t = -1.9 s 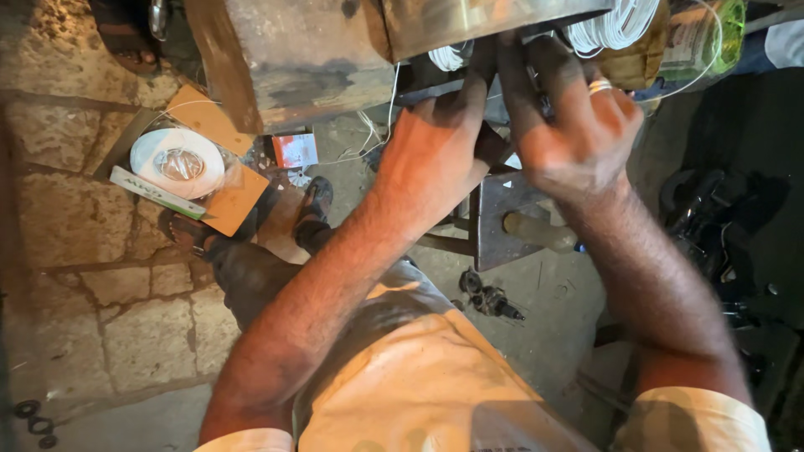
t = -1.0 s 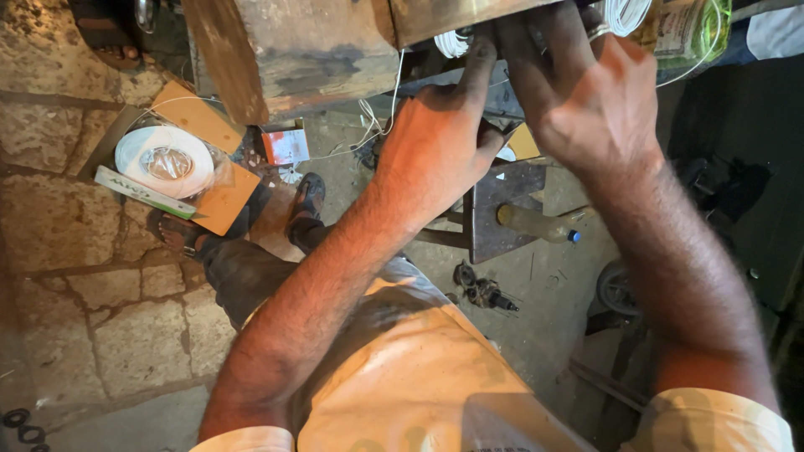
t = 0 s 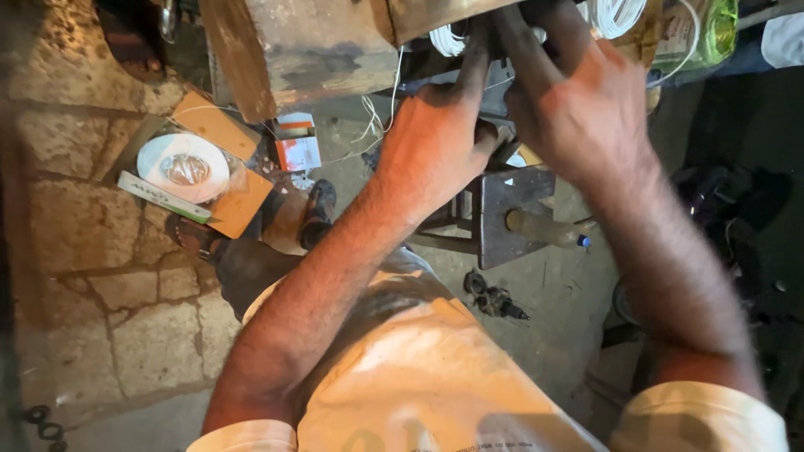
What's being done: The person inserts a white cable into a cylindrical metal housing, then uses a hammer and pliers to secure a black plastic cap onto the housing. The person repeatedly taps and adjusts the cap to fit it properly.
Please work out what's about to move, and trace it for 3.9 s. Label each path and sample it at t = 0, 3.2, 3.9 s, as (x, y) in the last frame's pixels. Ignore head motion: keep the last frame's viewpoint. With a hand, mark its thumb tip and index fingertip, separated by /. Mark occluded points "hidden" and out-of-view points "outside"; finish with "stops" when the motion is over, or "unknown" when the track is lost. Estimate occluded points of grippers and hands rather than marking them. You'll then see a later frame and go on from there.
coiled white cable: (613, 15) hidden (637, 54)
left hand: (480, 132)/(474, 40) (474, 167)/(486, 69) (421, 116)/(431, 89)
right hand: (529, 68)/(507, 8) (545, 69)/(555, 62) (489, 47)/(497, 28)

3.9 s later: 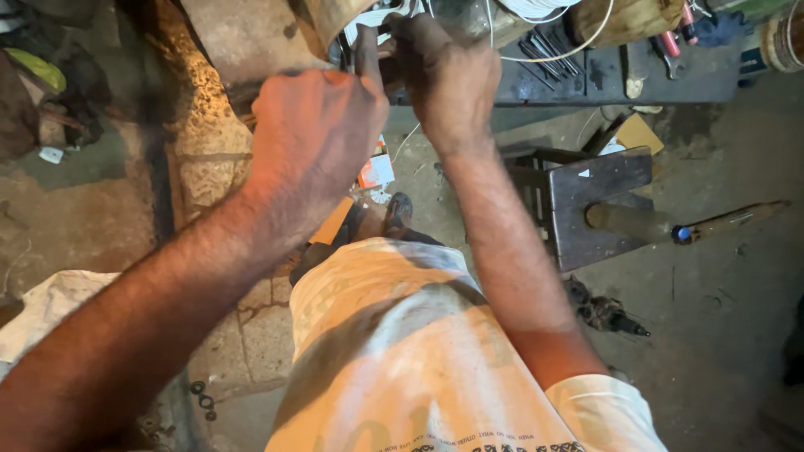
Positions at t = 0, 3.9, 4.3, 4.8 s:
cylindrical metal housing: (337, 15) outside outside outside
flat dark wooden block: (634, 69) hidden (634, 72) (702, 91)
left hand: (338, 107)/(344, 84) outside (377, 5)/outside (353, 22)/outside

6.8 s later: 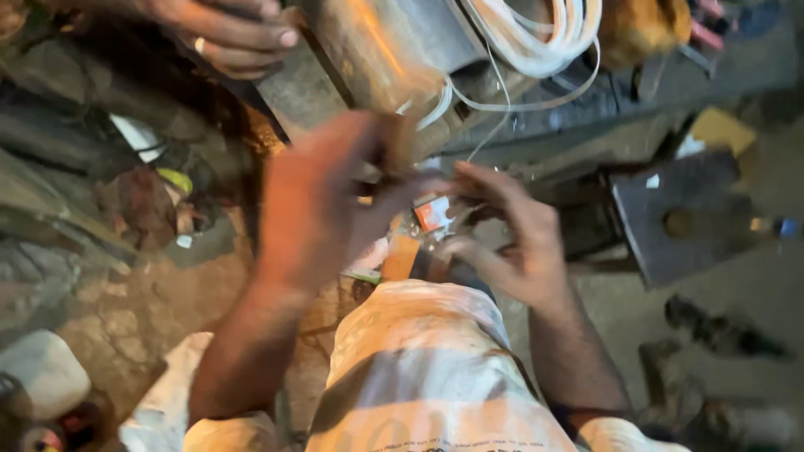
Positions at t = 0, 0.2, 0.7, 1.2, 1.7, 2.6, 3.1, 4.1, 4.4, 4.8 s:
wooden-handled hammer: (397, 151) (491, 219) (545, 216) (510, 203) (507, 200) (509, 202) (508, 198) (525, 221) (551, 250) (574, 228)
left hand: (435, 179)/(393, 161) (455, 258)/(439, 202) (376, 151)/(355, 107) (357, 159)/(340, 113) (356, 157)/(338, 109) (357, 158)/(339, 109) (356, 156)/(339, 111) (355, 160)/(336, 114) (377, 190)/(376, 156) (446, 195)/(423, 121)
right hand: (463, 239)/(483, 186) (439, 256)/(467, 216) (523, 212)/(568, 215) (489, 191)/(523, 190) (490, 186)/(527, 186) (489, 179)/(520, 181) (491, 178)/(522, 176) (515, 218)/(542, 204) (540, 252)/(561, 226) (553, 226)/(595, 212)

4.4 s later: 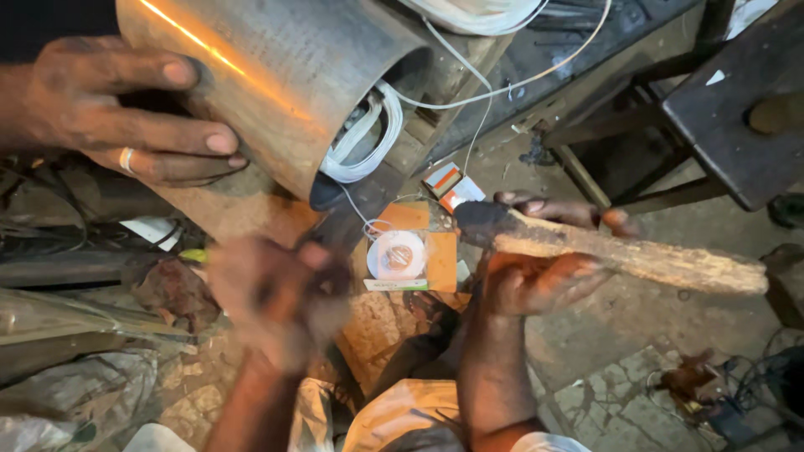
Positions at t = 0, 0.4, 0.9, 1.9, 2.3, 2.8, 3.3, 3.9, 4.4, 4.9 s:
wooden-handled hammer: (603, 249) (629, 211) (539, 192) (512, 186) (526, 193) (639, 226) outside outside stops
flat dark wooden block: hidden outside outside outside outside outside outside outside (638, 48) (589, 190)
left hand: (348, 250)/(317, 226) (442, 215)/(377, 140) (444, 200)/(377, 116) (422, 215)/(399, 168) (426, 214)/(402, 157) (439, 220)/(397, 164) (503, 228)/(442, 181) (669, 126)/(650, 100) (655, 74)/(643, 50) (607, 188)/(575, 163)
right hand: (589, 263)/(608, 211) (597, 227)/(652, 180) (509, 204)/(571, 177) (481, 201)/(553, 167) (505, 195)/(560, 164) (620, 244)/(634, 186) outside outside (733, 35)/outside outside

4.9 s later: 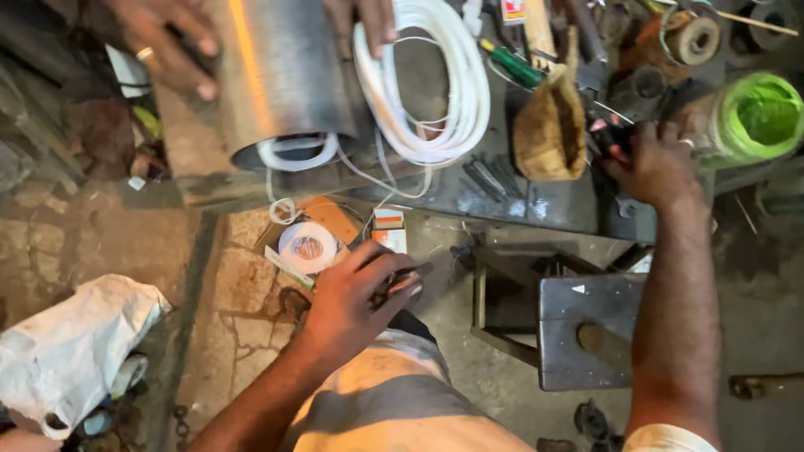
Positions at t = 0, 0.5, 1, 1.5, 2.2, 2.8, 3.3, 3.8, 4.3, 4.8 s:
red and black pliers: (612, 136) (685, 265) (409, 350) (372, 303) (359, 265) (358, 260) (351, 255) (348, 250) (344, 253) (366, 338)
flat dark wooden block: (400, 282) (308, 278) (304, 230) (320, 186) (322, 192) (320, 191) (322, 193) (321, 188) (323, 186) (287, 323)
left hand: (414, 291)/(410, 265) (319, 290)/(329, 248) (298, 253)/(343, 241) (320, 210)/(347, 191) (320, 210)/(345, 184) (322, 206)/(344, 181) (323, 201)/(341, 176) (321, 201)/(336, 173) (323, 193)/(340, 170) (257, 339)/(297, 345)
right hand: (595, 157)/(634, 118) (642, 279)/(681, 260) (356, 332)/(409, 326) (322, 300)/(354, 286) (334, 215)/(348, 208) (344, 230)/(373, 220) (330, 229)/(352, 231) (331, 227)/(354, 225) (325, 225)/(357, 234) (337, 347)/(366, 318)

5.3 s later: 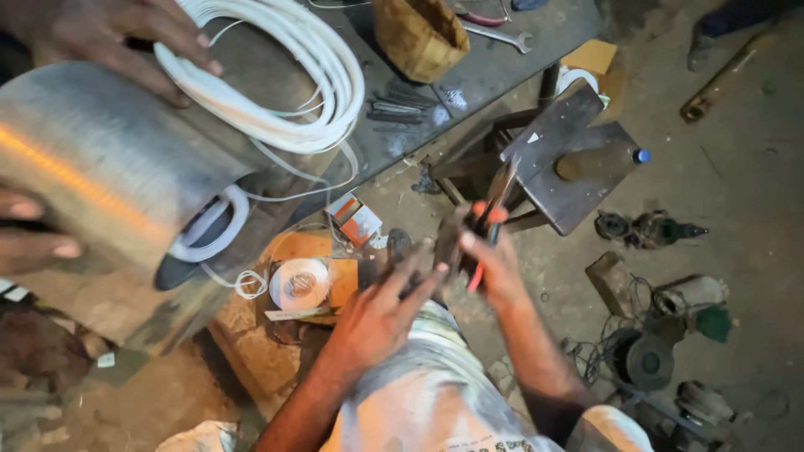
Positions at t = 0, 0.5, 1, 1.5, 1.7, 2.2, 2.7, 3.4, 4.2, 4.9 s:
red and black pliers: (490, 220) (482, 14) outside (486, 31) stops
flat dark wooden block: (450, 245) (470, 138) (491, 31) (485, 66) stops
left hand: (403, 310)/(437, 273) (396, 286)/(394, 249) (368, 294)/(356, 266) (366, 315)/(362, 289) (357, 333)/(355, 307) (340, 339)/(337, 315) (342, 340)/(338, 317) (350, 339)/(347, 316) (324, 337)/(315, 309) (184, 259)/(150, 267)
right hand: (465, 236)/(462, 211) (468, 30)/outside (469, 6)/outside (504, 91)/(519, 83) (495, 131)/(507, 124) (439, 189)/(446, 183) (431, 188)/(435, 182) (434, 192)/(437, 186) (387, 229)/(384, 218) (279, 154)/(257, 138)

